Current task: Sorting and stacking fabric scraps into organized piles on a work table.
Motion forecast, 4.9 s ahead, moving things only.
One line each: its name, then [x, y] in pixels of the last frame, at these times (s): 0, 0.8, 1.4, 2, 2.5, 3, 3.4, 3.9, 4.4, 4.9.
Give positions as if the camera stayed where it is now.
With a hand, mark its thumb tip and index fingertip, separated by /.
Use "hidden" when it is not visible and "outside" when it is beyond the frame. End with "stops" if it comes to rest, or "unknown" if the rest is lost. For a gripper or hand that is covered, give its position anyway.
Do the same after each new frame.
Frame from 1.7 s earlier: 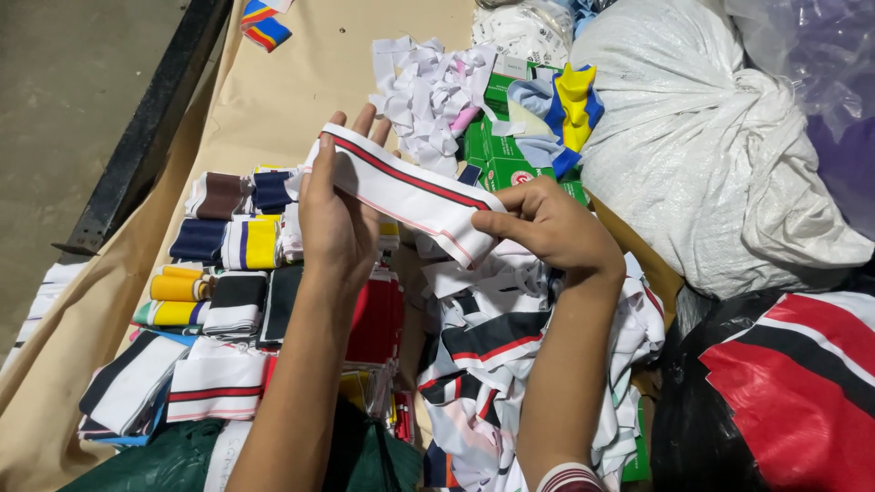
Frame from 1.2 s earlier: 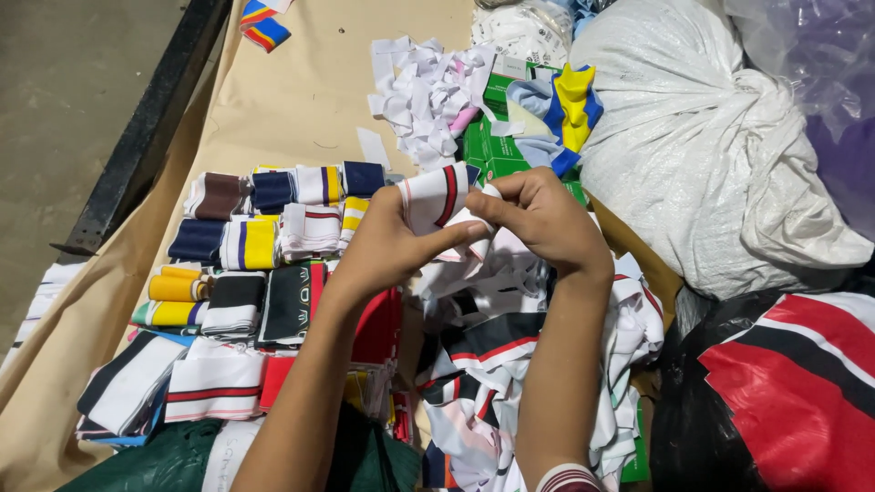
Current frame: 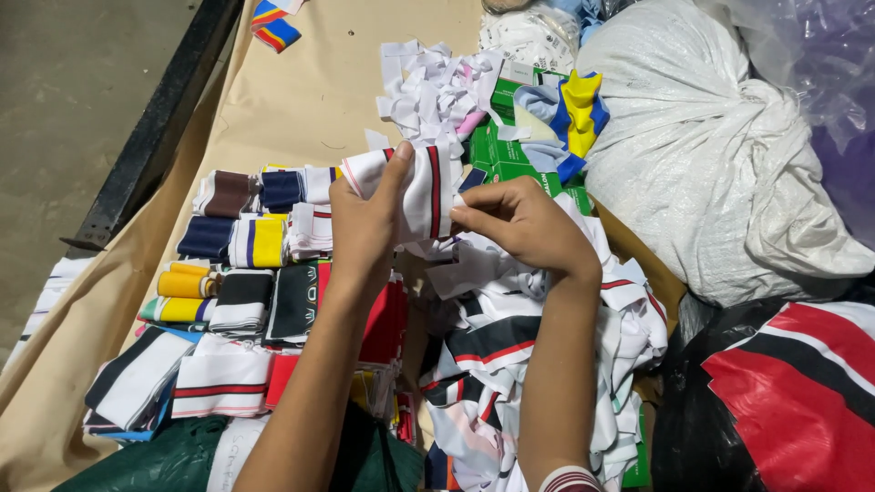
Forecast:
white fabric strip with red and black stripe: [421, 191] [492, 189] [462, 206] [452, 205] [455, 210] [449, 209] [450, 211] [428, 188] [374, 198] [336, 207]
left hand: [419, 146]/[426, 165] [466, 207]/[455, 154] [442, 179]/[464, 187] [460, 187]/[465, 174] [454, 175]/[474, 170] [452, 166]/[462, 177] [454, 167]/[461, 181] [416, 149]/[421, 156] [255, 131]/[269, 135] [152, 162]/[168, 162]
right hand: [461, 214]/[447, 220] [518, 168]/[501, 192] [523, 157]/[489, 186] [471, 181]/[476, 171] [474, 173]/[479, 166] [469, 178]/[472, 167] [479, 168]/[476, 179] [429, 250]/[428, 223] [462, 265]/[473, 265] [488, 244]/[516, 259]

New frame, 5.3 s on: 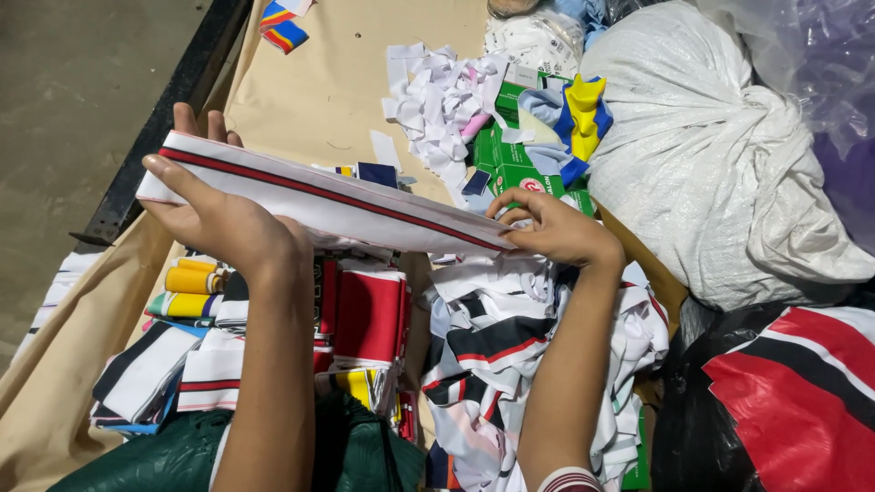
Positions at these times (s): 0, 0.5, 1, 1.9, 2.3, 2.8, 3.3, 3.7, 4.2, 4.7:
white fabric strip with red and black stripe: [335, 202] [341, 204] [337, 196] [344, 202] [432, 228] [474, 197] [492, 196] [498, 190] [490, 240] [497, 224]
left hand: [152, 166]/[162, 160] [141, 174]/[132, 191] [144, 175]/[136, 192] [179, 144]/[196, 113] [385, 142]/[393, 114] [474, 194]/[498, 156] [483, 219]/[509, 160] [449, 200]/[497, 140] [509, 251]/[497, 242] [519, 252]/[505, 272]
right hand: [504, 238]/[490, 221] [523, 201]/[511, 193] [526, 187]/[490, 201] [506, 172]/[498, 195] [479, 174]/[480, 210] [495, 161]/[476, 195] [493, 171]/[482, 192] [499, 176]/[493, 188] [531, 187]/[520, 188] [550, 149]/[542, 142]

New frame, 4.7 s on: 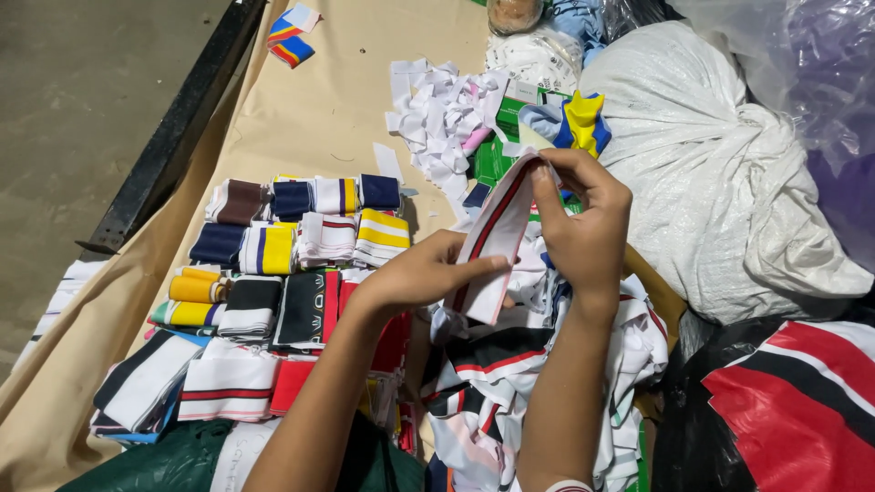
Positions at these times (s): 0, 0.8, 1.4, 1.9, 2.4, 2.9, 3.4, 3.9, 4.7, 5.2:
white fabric strip with red and black stripe: [492, 239] [439, 215] [437, 217] [420, 194] [448, 191] [472, 185] [451, 191] [441, 189] [423, 176] [364, 203]
left hand: [513, 267]/[500, 286] [424, 195]/[437, 202] [427, 200]/[422, 205] [421, 178]/[421, 159] [431, 192]/[433, 141] [466, 214]/[465, 201] [444, 181]/[457, 186] [434, 183]/[448, 178] [280, 142]/[271, 136] [266, 143]/[281, 144]
right hand: [544, 166]/[536, 159] [465, 236]/[448, 232] [456, 239]/[442, 235] [461, 186]/[469, 169] [462, 183]/[451, 185] [489, 163]/[484, 160] [471, 197]/[461, 177] [477, 192]/[452, 184] [442, 171]/[440, 171] [387, 198]/[391, 184]

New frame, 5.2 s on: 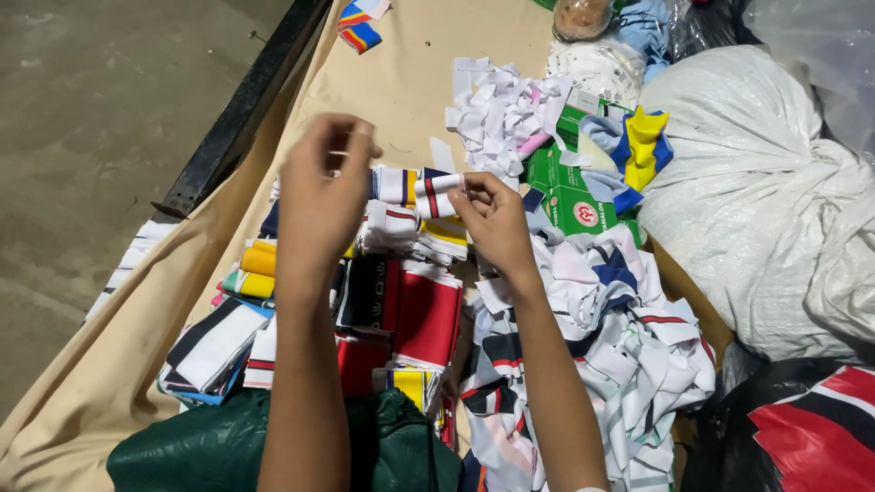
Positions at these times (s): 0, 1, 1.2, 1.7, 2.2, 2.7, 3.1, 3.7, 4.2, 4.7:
white fabric strip with red and black stripe: [439, 195] [386, 196] [332, 172] [305, 183] [288, 185] [301, 178] stops
left hand: [363, 127]/[372, 129] [496, 160]/[499, 188] [505, 157]/[511, 199] [497, 164]/[507, 195] [493, 161]/[505, 195] [495, 165]/[504, 197] [501, 167]/[510, 196] [507, 175]/[513, 202] [569, 265]/[553, 264] [524, 288]/[526, 283]
right hand: [451, 193]/[455, 179] [393, 188]/[393, 175] [333, 155]/[329, 144] [312, 173]/[309, 151] [312, 195]/[307, 197] [302, 197]/[283, 194] [301, 241]/[277, 240] [269, 232]/[281, 229] [544, 246]/[552, 227] [566, 249]/[566, 242]

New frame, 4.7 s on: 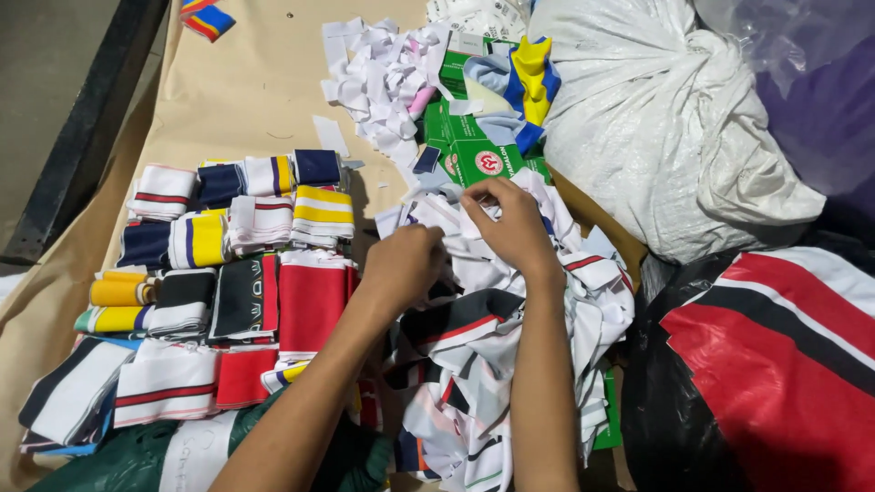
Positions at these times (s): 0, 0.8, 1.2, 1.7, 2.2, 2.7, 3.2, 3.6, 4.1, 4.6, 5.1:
black, red and white fabric strip: [462, 321] [485, 303] [439, 196] [419, 195] [446, 214] [409, 191] hidden hidden hidden [280, 225] [280, 225]
folded orange-yellow fabric piece: [118, 288] [118, 288] [118, 288] [118, 288] [118, 288] [118, 288] [118, 288] [120, 290] [83, 231] [365, 154] [295, 190]
left hand: [434, 253]/[438, 247] [468, 319]/[467, 296] [412, 190]/[433, 183] [370, 170]/[405, 172] [454, 209]/[440, 232] [451, 177]/[422, 189] [413, 201]/[384, 174] [413, 176]/[421, 185] [373, 149]/[390, 155] [367, 155]/[363, 144] [280, 207]/[267, 189]
right hand: [461, 203]/[462, 196] [489, 206]/[493, 184] [465, 228]/[457, 201] [487, 217]/[461, 193] [463, 184]/[456, 182] [427, 205]/[439, 200] [421, 186]/[427, 197] [131, 299]/[135, 270] [117, 226]/[85, 216] [368, 157]/[374, 145] [298, 178]/[296, 165]

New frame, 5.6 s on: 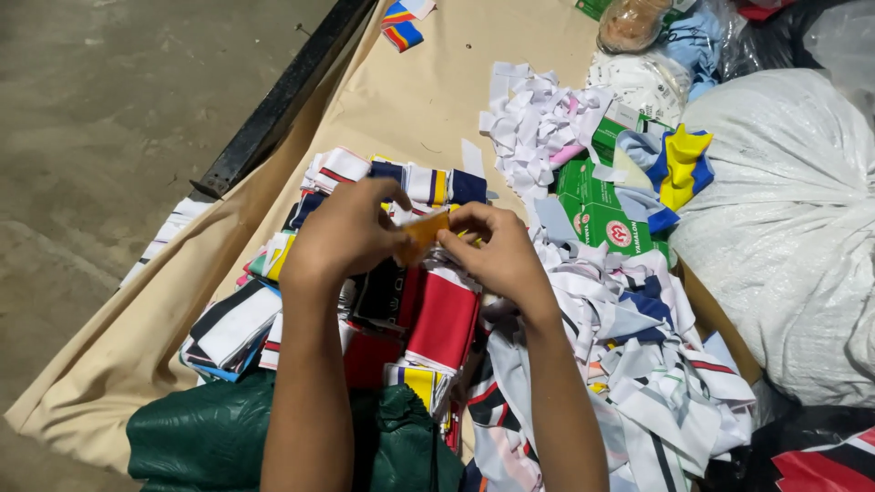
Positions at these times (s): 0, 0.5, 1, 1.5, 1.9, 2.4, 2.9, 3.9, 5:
folded orange-yellow fabric piece: [424, 234] [429, 232] [460, 181] [369, 152] [372, 158] [372, 163] [375, 162] hidden [374, 172]
left hand: [404, 238]/[405, 211] [465, 283]/[460, 233] [444, 192]/[437, 166] [391, 123]/[378, 121] [400, 127]/[392, 131] [404, 124]/[395, 131] [406, 127]/[400, 136] [380, 114]/[384, 124] [411, 124]/[412, 136]
right hand: [440, 236]/[442, 225] [454, 233]/[451, 226] [488, 190]/[492, 173] [383, 150]/[378, 142] [373, 171]/[370, 152] [389, 179]/[388, 173] [365, 144]/[362, 140] [374, 161]/[372, 166] [425, 177]/[415, 152]

